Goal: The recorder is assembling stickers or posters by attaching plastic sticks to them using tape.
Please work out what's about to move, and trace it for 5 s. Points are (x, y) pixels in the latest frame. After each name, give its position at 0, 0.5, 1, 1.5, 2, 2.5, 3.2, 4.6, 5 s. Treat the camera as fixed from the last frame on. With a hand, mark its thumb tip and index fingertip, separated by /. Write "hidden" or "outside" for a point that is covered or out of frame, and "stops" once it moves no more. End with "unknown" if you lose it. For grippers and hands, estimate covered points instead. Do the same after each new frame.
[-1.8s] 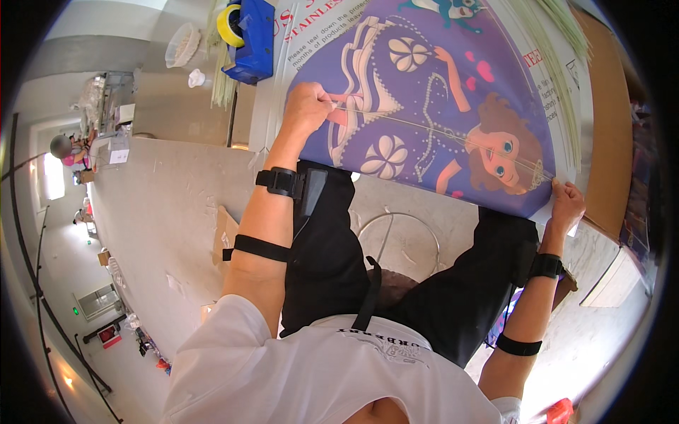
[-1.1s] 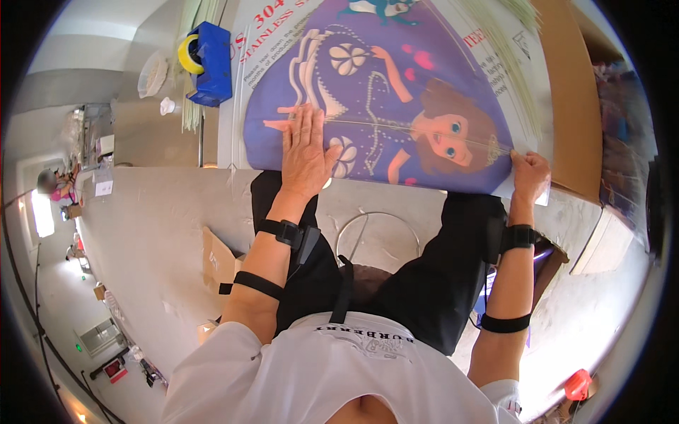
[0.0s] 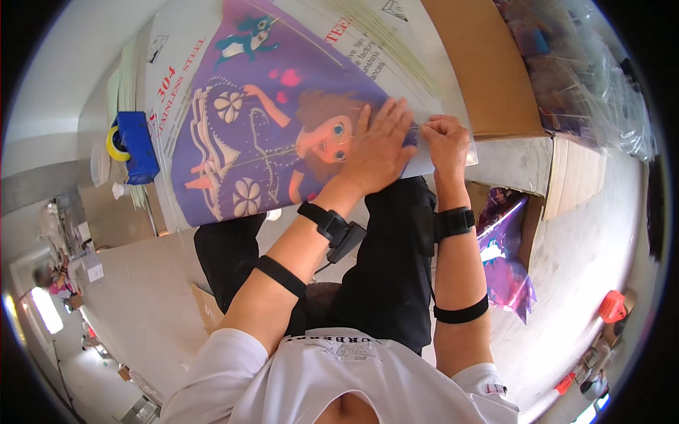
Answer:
purple princess-print plastic sheet: (271, 143) (263, 137) (264, 131) (265, 133) (263, 130) (263, 132) (264, 141) (247, 113) (247, 117)
thin pale plastic stick: (302, 146) (281, 151) hidden hidden hidden hidden (295, 151) hidden hidden
left hand: (411, 149)/(409, 113) (407, 118)/(422, 106) (408, 125)/(416, 115) (409, 127)/(415, 123) (405, 126)/(402, 123) (394, 123)/(391, 116) (343, 189)/(328, 148) (253, 41)/(261, 34) (279, 105)/(276, 75)
right hand: (425, 129)/(429, 130) (415, 129)/(418, 129) (412, 132)/(421, 132) (413, 133)/(416, 131) (410, 126)/(406, 134) (408, 119)/(405, 134) (354, 175)/(371, 182) (363, 101)/(363, 102) (366, 90)/(365, 95)

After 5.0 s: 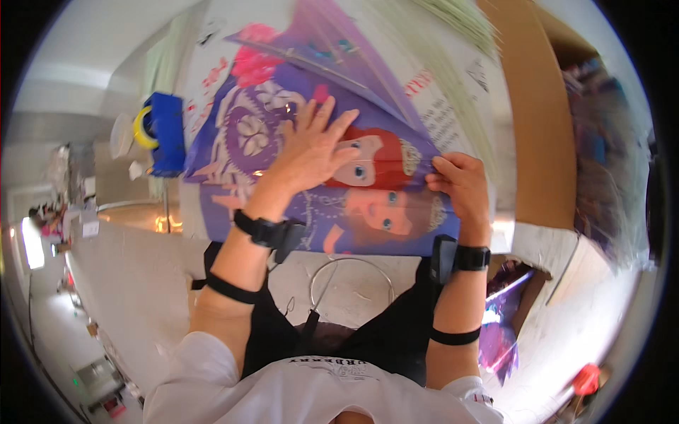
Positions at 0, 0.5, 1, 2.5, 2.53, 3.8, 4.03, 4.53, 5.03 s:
purple princess-print plastic sheet: (308, 143) (308, 146) (313, 148) (318, 147) (315, 147) (327, 133) stops
small piece of clear tape: hidden hidden hidden (182, 172) (185, 178) (443, 153) stops
left hand: (349, 146)/(354, 112) (353, 75)/(344, 46) (154, 156)/(151, 161) (166, 172)/(169, 171) (169, 175)/(172, 174) (441, 154)/(441, 150) stops
right hand: (438, 159)/(435, 163) (446, 157)/(449, 164) (450, 155)/(453, 161) (454, 153)/(458, 157) (452, 152)/(455, 157) (437, 162)/(435, 162) stops

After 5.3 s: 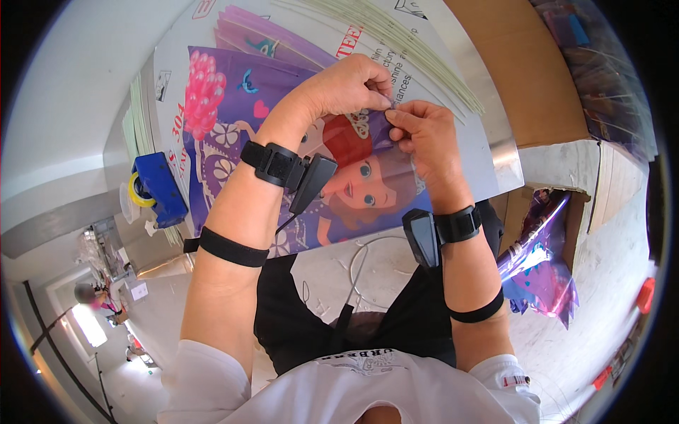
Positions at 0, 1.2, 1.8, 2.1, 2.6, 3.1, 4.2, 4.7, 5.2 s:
purple princess-print plastic sheet: (265, 129) (277, 129) (274, 137) (275, 137) (273, 138) (271, 136) (260, 151) (261, 147) (244, 148)
left hand: (388, 103)/(383, 97) (391, 103)/(395, 95) (383, 103)/(383, 98) (378, 103)/(378, 99) (376, 103)/(373, 100) (368, 103)/(363, 100) (293, 104)/(294, 92) (272, 92)/(270, 90) (264, 86)/(270, 79)
right hand: (388, 114)/(390, 116) (399, 107)/(397, 103) (395, 108)/(394, 113) (390, 107)/(389, 111) (383, 106)/(384, 113) (375, 113)/(384, 121) (358, 107)/(370, 116) (353, 112)/(360, 119) (364, 115)/(376, 122)

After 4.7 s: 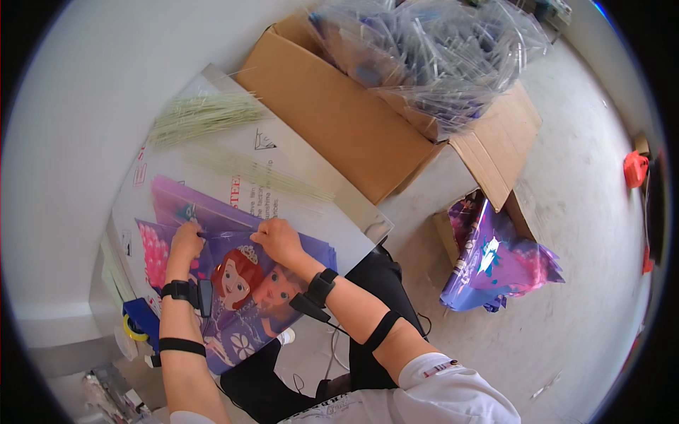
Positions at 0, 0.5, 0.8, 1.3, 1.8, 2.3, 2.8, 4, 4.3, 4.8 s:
purple princess-print plastic sheet: (207, 281) (195, 285) (184, 266) (187, 259) (186, 264) stops
thin pale plastic stick: hidden hidden hidden hidden hidden (237, 251) (250, 318) (253, 304) (245, 309) (239, 316)
left hand: (202, 239)/(200, 237) (195, 236)/(197, 229) (182, 215)/(183, 214) (184, 219)/(175, 206) (210, 270)/(193, 259) (276, 315)/(275, 312) (233, 337)/(233, 334) (232, 324)/(229, 321) (231, 324)/(229, 320) (236, 322)/(233, 319)
right hand: (253, 238)/(262, 240) (260, 237)/(271, 239) (263, 242)/(268, 241) (269, 225)/(273, 223) (291, 194)/(296, 190) (289, 326)/(293, 327) (291, 290)/(282, 286) (269, 295)/(265, 292) stops

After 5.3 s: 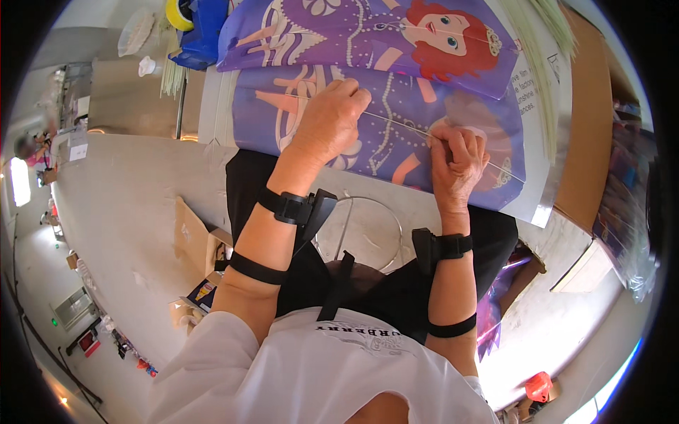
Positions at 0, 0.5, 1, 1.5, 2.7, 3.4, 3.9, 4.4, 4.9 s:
thin pale plastic stick: (408, 126) (398, 124) (379, 121) stops
thin pale plastic stick: hidden hidden hidden (189, 98) (137, 151) (125, 192) (139, 200) (158, 233) (143, 235)
left hand: (353, 108)/(360, 107) (352, 109)/(356, 105) (172, 45)/(172, 51) (200, 38)/(196, 39) (199, 35)/(199, 40) (196, 33)/(183, 38) (183, 37)/(177, 45) (211, 256)/(212, 258) (228, 298)/(226, 298)
right hand: (435, 141)/(438, 138) (437, 139)/(439, 135) (410, 135)/(409, 129) (231, 95)/(240, 97) (191, 200)/(196, 202) (205, 229)/(208, 236) (217, 206)/(219, 215) (215, 201)/(218, 205) (208, 209)/(210, 212)

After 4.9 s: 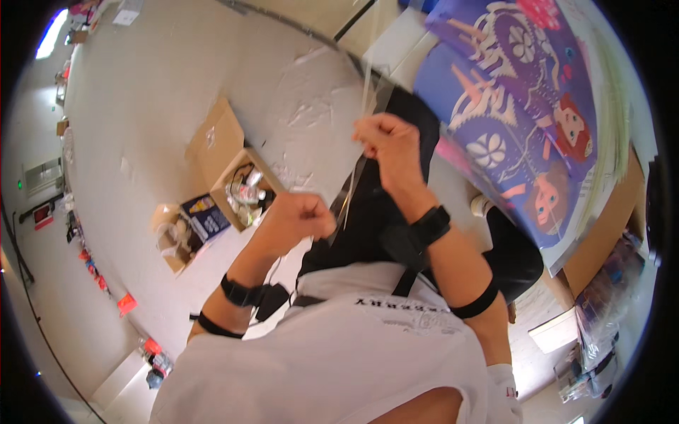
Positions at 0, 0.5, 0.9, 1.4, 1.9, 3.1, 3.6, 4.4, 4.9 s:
thin pale plastic stick: (364, 106) outside outside outside outside outside hidden hidden hidden
long strip of clear tape: (359, 148) (365, 113) (370, 104) (374, 89) (369, 99) (380, 83) (514, 174) (527, 168) (521, 163)
left hand: (330, 227)/(324, 227) (302, 233)/(294, 230) (304, 230)/(297, 227) (306, 229)/(300, 227) (299, 226)/(296, 225) (278, 196)/(276, 195) (409, 98)/(408, 93) (455, 70)/(454, 71) (456, 72)/(456, 70)
right hand: (360, 125)/(359, 129) (396, 34)/(398, 37) (410, 26)/(412, 28) outside (421, 7)/(422, 10) (486, 23)/(487, 23) (579, 254)/(578, 255) (555, 240)/(552, 243) (553, 236)/(551, 240)

